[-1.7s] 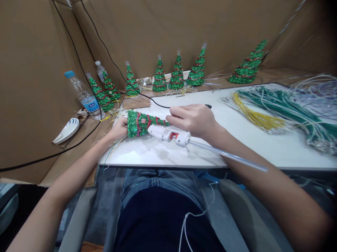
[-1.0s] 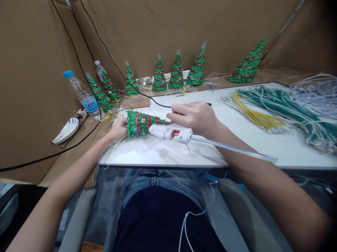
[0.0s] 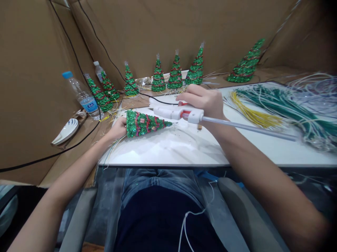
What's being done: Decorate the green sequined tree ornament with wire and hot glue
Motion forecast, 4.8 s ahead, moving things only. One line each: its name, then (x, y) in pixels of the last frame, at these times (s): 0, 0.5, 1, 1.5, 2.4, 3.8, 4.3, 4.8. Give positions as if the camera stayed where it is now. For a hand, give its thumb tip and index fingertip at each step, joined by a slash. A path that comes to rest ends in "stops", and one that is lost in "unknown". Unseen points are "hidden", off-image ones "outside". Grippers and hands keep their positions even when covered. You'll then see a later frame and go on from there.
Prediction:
left hand: (140, 131)/(135, 131) (141, 132)/(138, 128) (141, 132)/(138, 128) (141, 131)/(138, 128) (139, 130)/(137, 130) (139, 130)/(139, 125) stops
right hand: (179, 102)/(177, 102) (182, 107)/(177, 103) (187, 113)/(176, 102) (179, 112)/(170, 102) (152, 135)/(149, 121) stops

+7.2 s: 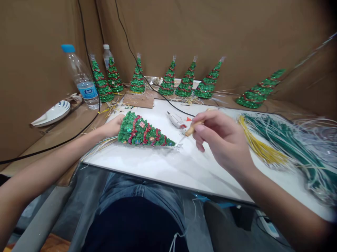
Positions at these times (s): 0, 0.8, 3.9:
awl with wooden handle: (192, 130) (171, 129) (169, 133)
right hand: (194, 128)/(193, 125) (166, 132)/(176, 133) (166, 136)/(174, 142)

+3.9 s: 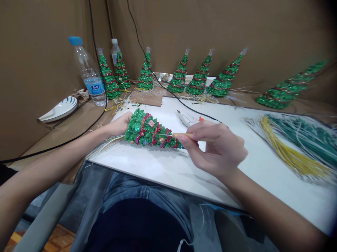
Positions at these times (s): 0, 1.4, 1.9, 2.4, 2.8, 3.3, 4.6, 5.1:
white hot glue gun with red trigger: (193, 122) (193, 122) (193, 122) (193, 122) (193, 122) (193, 122) (195, 125) (200, 123)
awl with wooden handle: (186, 135) (182, 182) (171, 175) (171, 176) (173, 176) (175, 173) (240, 156) (240, 156)
right hand: (179, 138)/(190, 145) (169, 167)/(161, 164) (164, 162)/(159, 161) (163, 162)/(158, 162) (164, 161)/(159, 162) (165, 160)/(160, 162) (215, 131)/(201, 123) (206, 120)/(202, 116)

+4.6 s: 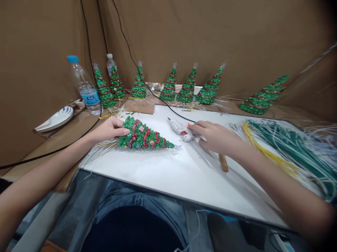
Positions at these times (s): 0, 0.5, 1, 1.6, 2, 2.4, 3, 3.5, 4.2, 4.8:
white hot glue gun with red trigger: (183, 131) (187, 129) (199, 147) (179, 156) (178, 158) (179, 158) (180, 157) (182, 153) (182, 153) (184, 150)
right hand: (202, 136)/(189, 129) (192, 127)/(190, 123) (189, 136)/(195, 143) (181, 138)/(184, 146) (182, 138)/(182, 146) (182, 138)/(182, 146) (182, 139)/(183, 146) (182, 140)/(183, 145) (183, 139)/(185, 147) (181, 142)/(185, 146)

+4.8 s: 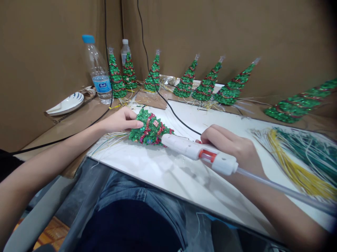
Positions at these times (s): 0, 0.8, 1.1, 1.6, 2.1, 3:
white hot glue gun with red trigger: (204, 153) (243, 115) (217, 126) (205, 134) (200, 137) (196, 133)
left hand: (144, 127)/(127, 129) (143, 121)/(126, 127) (140, 111)/(129, 124) (139, 118)/(135, 122) (141, 111)/(139, 119) (143, 111)/(135, 121)
right hand: (201, 144)/(205, 149) (213, 128)/(223, 131) (216, 129)/(216, 128) (212, 138)/(209, 128) (210, 141)/(205, 130) (205, 138)/(202, 129)

